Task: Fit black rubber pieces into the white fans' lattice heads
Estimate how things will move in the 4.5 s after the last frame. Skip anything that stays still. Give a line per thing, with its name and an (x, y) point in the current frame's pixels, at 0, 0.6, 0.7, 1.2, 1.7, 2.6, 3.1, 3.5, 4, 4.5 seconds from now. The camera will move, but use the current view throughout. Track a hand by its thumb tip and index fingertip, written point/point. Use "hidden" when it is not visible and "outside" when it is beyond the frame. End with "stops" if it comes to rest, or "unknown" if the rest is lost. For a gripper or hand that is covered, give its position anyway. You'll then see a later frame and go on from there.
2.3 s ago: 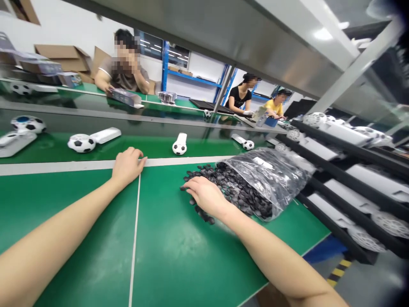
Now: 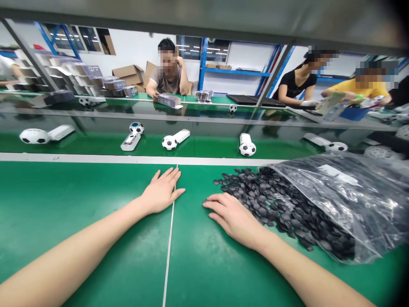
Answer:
white soccer-ball handheld fan: (46, 135) (46, 135) (46, 135) (46, 135) (46, 135) (87, 129) (121, 152) (189, 198) (226, 238) (222, 238)
black rubber piece: (204, 205) hidden hidden hidden (207, 205) hidden hidden hidden (216, 198) (207, 205)
left hand: (184, 189)/(182, 173) (173, 192)/(177, 186) (172, 191)/(174, 179) (173, 190)/(173, 173) (180, 191)/(182, 176) (107, 129)/(103, 130) (127, 165)/(128, 160) (191, 222)/(185, 196) (213, 226)/(202, 183) (214, 229)/(210, 193)
right hand: (211, 213)/(203, 206) (210, 214)/(203, 206) (210, 213)/(203, 205) (210, 214)/(203, 205) (211, 213)/(208, 211) (213, 207)/(205, 206) (214, 206)/(206, 205) (212, 208)/(210, 209) (220, 199)/(218, 198) (207, 220)/(209, 209)

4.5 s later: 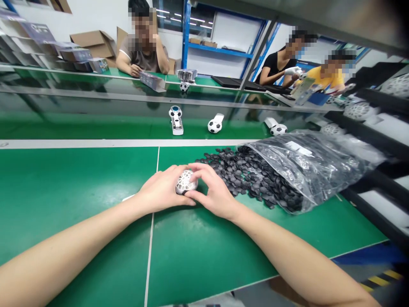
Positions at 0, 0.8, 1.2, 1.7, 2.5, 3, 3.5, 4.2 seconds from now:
white soccer-ball handheld fan: (180, 184) (178, 178) (174, 171) (174, 172) (175, 172) (177, 169) stops
black rubber piece: (189, 181) (178, 191) (175, 182) (174, 183) (173, 184) hidden hidden hidden
black rubber piece: hidden hidden hidden (194, 179) (187, 186) (173, 189) stops
left hand: (195, 201)/(192, 171) (172, 186)/(191, 170) (180, 188)/(192, 165) (191, 195)/(191, 167) (191, 192)/(191, 171) (185, 198)/(191, 173) (178, 194)/(194, 175) (189, 195)/(194, 176)
right hand: (188, 193)/(190, 184) (201, 169)/(194, 161) (205, 171)/(202, 171) (196, 180)/(193, 181) (193, 175)/(194, 165) (206, 168)/(205, 167) (212, 162)/(204, 165) (196, 180)/(191, 179)

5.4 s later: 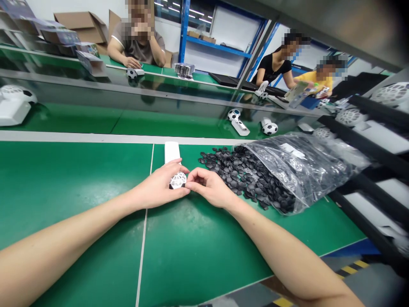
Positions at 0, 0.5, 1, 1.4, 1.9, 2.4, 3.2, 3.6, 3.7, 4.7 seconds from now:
white soccer-ball handheld fan: (175, 168) (179, 167) (175, 167) (180, 169) (182, 175) (183, 174) (185, 172) (161, 136) (155, 117) (194, 116)
left hand: (188, 190)/(189, 176) (186, 190)/(189, 177) (184, 188)/(186, 177) (179, 190)/(181, 172) (163, 194)/(182, 176) (178, 192)/(182, 175) (175, 190)/(182, 177) (160, 154)/(158, 141) (157, 131)/(152, 122) (141, 124)/(140, 118)
right hand: (185, 185)/(189, 185) (204, 160)/(207, 162) (200, 181)/(197, 178) (206, 175)/(201, 174) (186, 186)/(183, 185) (177, 189)/(178, 190) (179, 183)/(186, 184) (206, 169)/(208, 161) (206, 172)/(205, 165) (203, 174)/(196, 176)

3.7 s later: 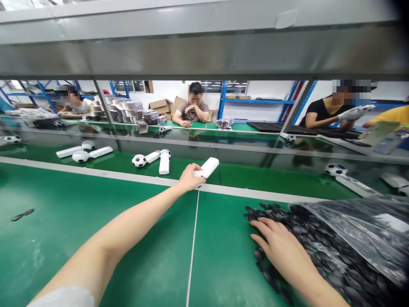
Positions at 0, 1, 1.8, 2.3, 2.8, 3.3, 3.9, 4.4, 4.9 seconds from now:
white soccer-ball handheld fan: (205, 171) (239, 172) stops
white soccer-ball handheld fan: (91, 154) (91, 154) (91, 154) (91, 154) (91, 154) (91, 154) (132, 158) (151, 179) (205, 241)
left hand: (204, 180)/(200, 171) (190, 171)/(190, 166) (192, 183)/(190, 178) (191, 185)/(189, 182) (191, 185)/(190, 182) (166, 171)/(164, 163) (134, 160)/(128, 158) unknown
right hand: (255, 234)/(252, 223) (251, 235)/(242, 235) (247, 232)/(244, 226) (254, 229)/(254, 218) (252, 221)/(254, 206) (254, 229)/(249, 226) (259, 227)/(252, 223) (254, 241)/(254, 236) (255, 241)/(256, 243)

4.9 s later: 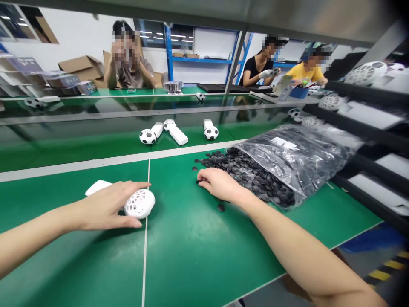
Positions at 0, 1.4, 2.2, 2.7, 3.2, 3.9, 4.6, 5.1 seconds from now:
white soccer-ball handheld fan: (128, 199) (170, 188) (167, 187) (162, 181) stops
black rubber piece: hidden (182, 191) (175, 195) (168, 190) stops
black rubber piece: hidden hidden hidden hidden (188, 179) (181, 189) stops
left hand: (143, 219)/(151, 187) (186, 196)/(181, 175) (167, 191)/(181, 172) (160, 186)/(182, 171) (164, 188)/(180, 172) (186, 196)/(182, 174) stops
right hand: (201, 183)/(201, 184) (184, 192)/(186, 191) (197, 171)/(191, 167) (198, 175)/(192, 174) (189, 182)/(186, 179) (183, 190)/(181, 189) (183, 191)/(180, 185) (182, 192)/(182, 177)

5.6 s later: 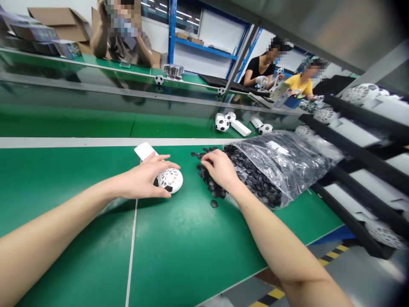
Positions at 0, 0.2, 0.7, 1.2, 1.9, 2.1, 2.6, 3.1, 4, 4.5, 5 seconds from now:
white soccer-ball handheld fan: (161, 171) (162, 168) (165, 168) (165, 167) (165, 165) (166, 165) (167, 166) (167, 168) (175, 172) (176, 172) (178, 170)
black rubber piece: (168, 188) (165, 188) (159, 186) (162, 185) hidden hidden hidden hidden hidden hidden hidden
black rubber piece: hidden hidden (184, 176) (180, 179) (174, 183) (174, 182) (171, 185) (162, 186) hidden hidden hidden
left hand: (173, 196)/(180, 170) (182, 190)/(179, 169) (164, 192)/(179, 175) (181, 195)/(181, 176) (182, 189)/(180, 172) (180, 188)/(180, 172) (175, 191)/(180, 171) (165, 197)/(175, 174) (160, 191)/(174, 173) (172, 192)/(175, 172) (168, 189)/(175, 171)
right hand: (200, 162)/(200, 163) (204, 164)/(205, 164) (189, 175)/(184, 175) (177, 184)/(171, 185) (175, 183)/(179, 177) (175, 183)/(179, 176) (190, 163)/(188, 152) (200, 166)/(197, 165) (179, 181)/(171, 180) (170, 185)/(169, 187) (171, 181)/(177, 181)

